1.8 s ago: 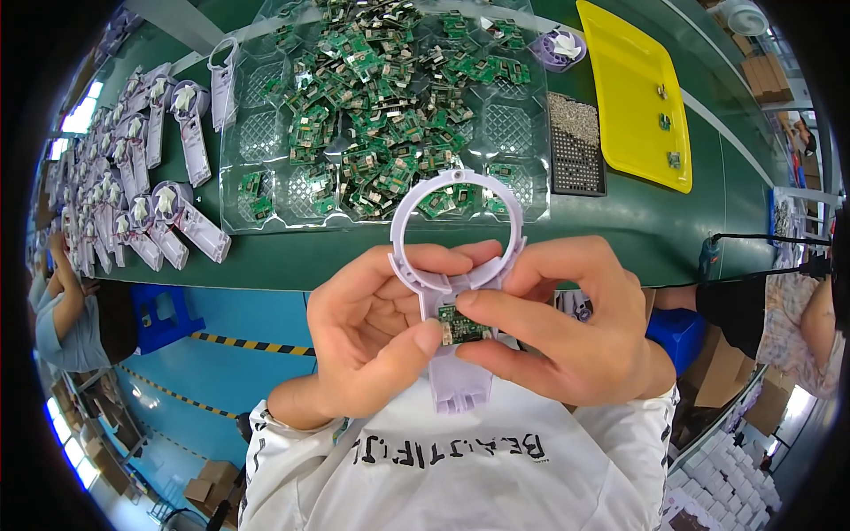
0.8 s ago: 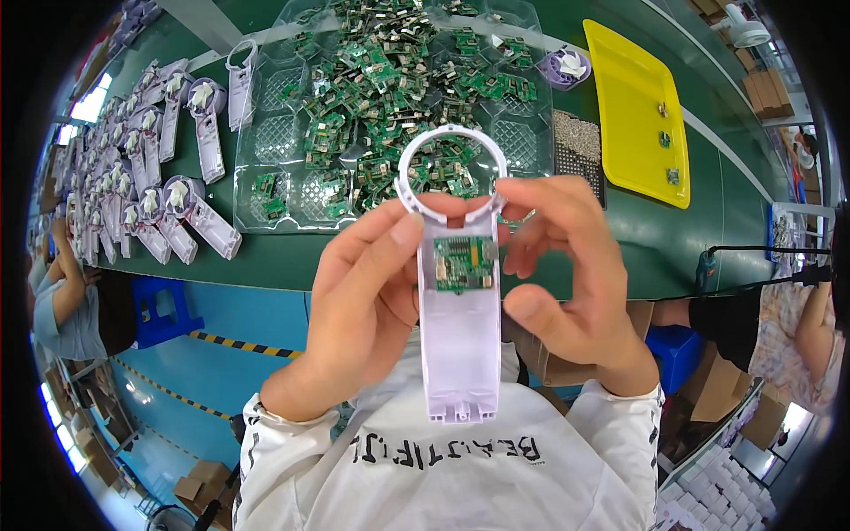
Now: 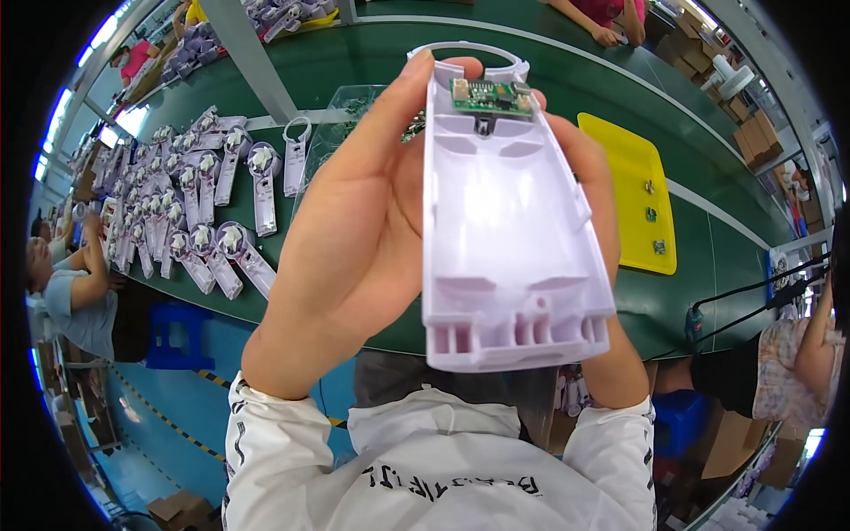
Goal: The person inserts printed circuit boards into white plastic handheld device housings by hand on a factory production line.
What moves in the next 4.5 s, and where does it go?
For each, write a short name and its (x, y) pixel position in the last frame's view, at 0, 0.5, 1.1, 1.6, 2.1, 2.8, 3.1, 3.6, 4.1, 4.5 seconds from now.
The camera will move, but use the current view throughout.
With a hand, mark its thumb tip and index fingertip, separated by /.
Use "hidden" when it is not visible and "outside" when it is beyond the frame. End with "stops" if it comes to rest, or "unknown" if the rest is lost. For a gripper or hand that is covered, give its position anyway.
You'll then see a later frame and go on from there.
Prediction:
white ring-topped plastic housing: (495, 179) (515, 183) (512, 195) (470, 277) (453, 306) (442, 320) (429, 322) (423, 317) (416, 315) (423, 311)
small green circuit board: (493, 98) (506, 86) (503, 109) (471, 248) (578, 202) (643, 175) stops
left hand: (395, 66)/(480, 58) (395, 42)/(495, 40) (421, 57)/(499, 64) (432, 213)/(468, 203) (432, 261)/(456, 252) (418, 284)/(445, 274) (406, 287)/(432, 277) (397, 283)/(422, 272) stops
right hand: (492, 210)/(528, 118) (509, 211)/(539, 100) (510, 207)/(540, 127) (491, 272)/(494, 231) (586, 217)/(591, 211) (485, 188)/(484, 168) (441, 194)/(444, 168) (456, 193)/(452, 171) (447, 200)/(446, 186) (456, 257)/(458, 223)

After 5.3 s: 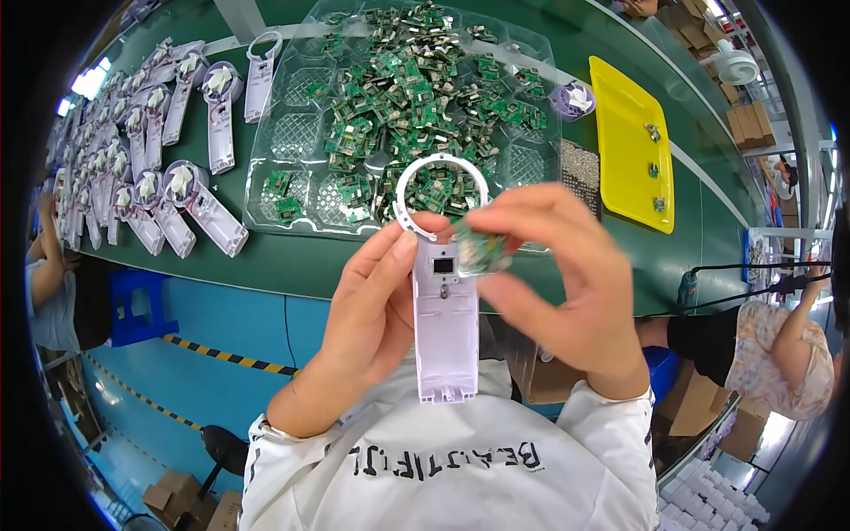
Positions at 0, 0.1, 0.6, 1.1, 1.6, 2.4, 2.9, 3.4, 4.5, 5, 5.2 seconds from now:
white ring-topped plastic housing: (445, 285) (449, 282) (468, 279) (471, 285) (474, 292) (479, 297) (478, 306) (476, 305) (461, 346) (474, 380) (473, 381)
small green circuit board: (481, 251) (513, 227) (490, 253) (484, 278) (482, 289) (488, 298) (488, 301) (485, 302) (459, 356) (472, 387) (472, 387)
left hand: (398, 234)/(437, 220) (405, 233)/(448, 215) (426, 225)/(463, 209) (432, 236)/(468, 221) (441, 249)/(475, 228) (446, 261)/(481, 241) (449, 269)/(481, 246) (449, 270)/(482, 248) (431, 339)/(450, 314) (449, 395)/(462, 359) (449, 397)/(462, 359)
right hand: (490, 283)/(484, 217) (509, 267)/(508, 199) (496, 292)/(487, 223) (493, 312)/(484, 253) (493, 316)/(482, 262) (492, 327)/(489, 273) (491, 321)/(490, 278) (491, 325)/(491, 282) (456, 365)/(467, 302) (465, 403)/(470, 344) (466, 403)/(470, 345)

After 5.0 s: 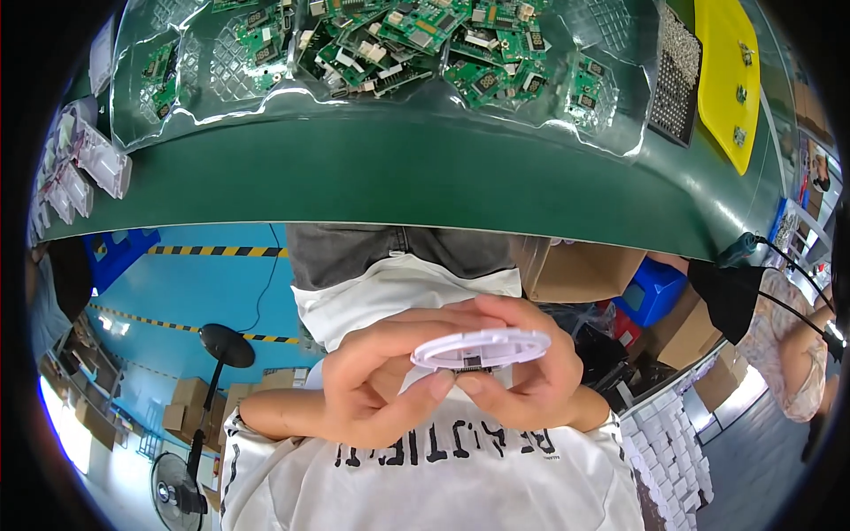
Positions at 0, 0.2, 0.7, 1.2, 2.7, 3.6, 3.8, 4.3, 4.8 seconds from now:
white ring-topped plastic housing: (475, 358) (474, 360) (469, 335) (469, 318) (488, 311) hidden hidden hidden hidden
small green circuit board: (471, 369) (471, 370) (472, 347) (475, 326) (498, 295) hidden hidden hidden hidden
left hand: (435, 377)/(459, 336) (435, 379)/(460, 336) (432, 361)/(457, 296) (438, 336)/(450, 267) (411, 242)/(476, 170) unknown
right hand: (458, 378)/(475, 295) (460, 379)/(475, 298) (463, 363)/(477, 265) (463, 342)/(475, 239) (554, 270)/(520, 154) unknown

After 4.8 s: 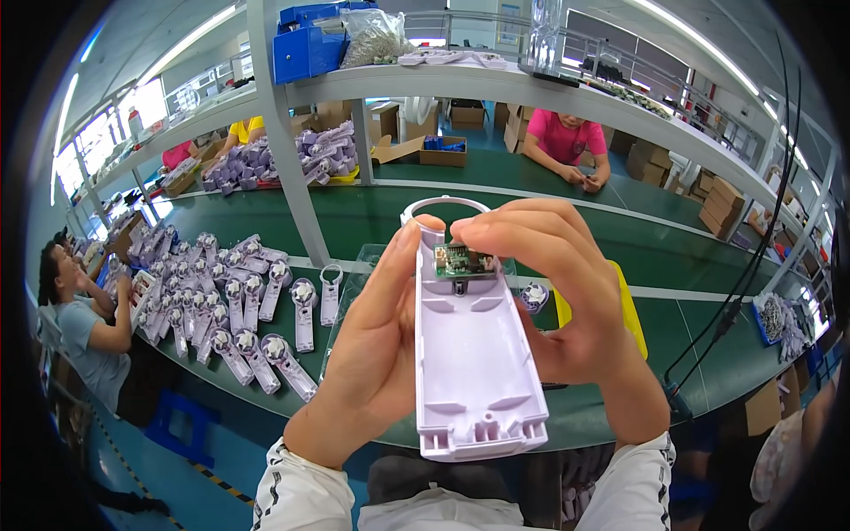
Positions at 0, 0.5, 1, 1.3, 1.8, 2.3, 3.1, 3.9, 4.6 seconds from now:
white ring-topped plastic housing: (469, 312) (458, 322) (408, 333) (427, 348) (428, 352) (430, 351) (487, 355) (487, 339) (491, 318)
small green circuit board: (465, 262) (440, 279) (394, 282) (417, 300) (417, 304) (419, 302) (486, 311) (486, 297) (489, 274)
left hand: (397, 235)/(438, 220) (392, 254)/(424, 237) (331, 267)/(363, 249) (350, 270)/(383, 253) (354, 273)/(392, 261) (360, 270)/(396, 259) (434, 278)/(465, 270) (441, 272)/(467, 267) (440, 249)/(478, 243)
right hand: (492, 297)/(477, 235) (473, 344)/(455, 258) (402, 341)/(386, 280) (419, 336)/(414, 287) (419, 328)/(415, 295) unknown

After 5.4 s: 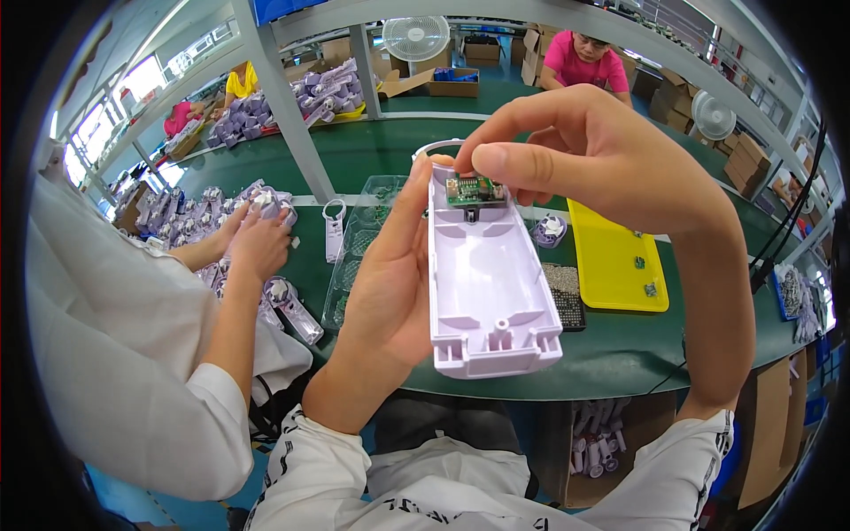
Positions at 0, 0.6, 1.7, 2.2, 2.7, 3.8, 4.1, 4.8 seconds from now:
white ring-topped plastic housing: (481, 248) (467, 267) (463, 310) (481, 324) (473, 335) (306, 238) (303, 247) (294, 242)
small green circuit board: (475, 191) (467, 234) hidden hidden hidden hidden hidden hidden
left hand: (415, 167)/(464, 156) (426, 210)/(460, 205) (434, 273)/(457, 267) (454, 292)/(470, 286) (456, 315)/(468, 308) (332, 351)/(332, 340) (342, 377)/(344, 369) (394, 348)/(337, 310)
right hand: (487, 171)/(478, 171) (479, 245)/(472, 224) (626, 283)/(630, 275) (621, 316)/(623, 308) (520, 382)/(499, 382) (313, 260)/(311, 276) (302, 266)/(299, 278) (508, 224)/(518, 205)

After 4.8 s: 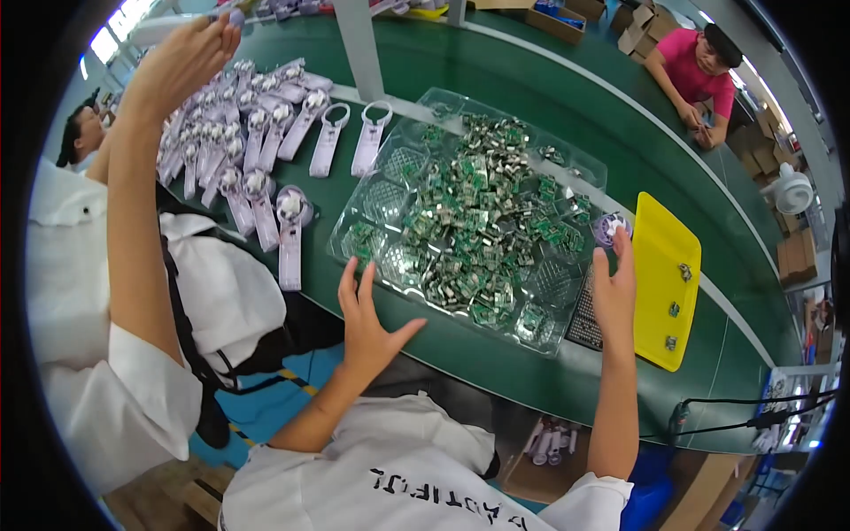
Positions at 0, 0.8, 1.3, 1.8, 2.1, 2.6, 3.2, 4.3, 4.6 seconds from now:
white housing with purple fan head: (291, 235) (291, 235) (308, 247) (316, 247) (315, 256) (406, 326) (519, 400) (458, 385) (449, 368)
round purple fan module with wire: (612, 230) (612, 230) (612, 230) (612, 230) (612, 230) (612, 230) (631, 264) (629, 253) (627, 214)
left hand: (420, 322)/(371, 266) (427, 290)/(376, 240) (325, 252)/(283, 237) (310, 241)/(295, 231) (304, 253)/(301, 245) (381, 321)/(384, 307) (499, 396)/(510, 391) (454, 382)/(463, 376) (444, 364)/(452, 358)
right hand: (598, 247)/(615, 227) (582, 231)/(598, 216) (547, 336)/(564, 309) (606, 355)/(610, 344) (646, 295)/(655, 283) (613, 279)/(644, 247) (612, 264)/(622, 233) (622, 229)/(626, 228) (646, 209)/(645, 211)

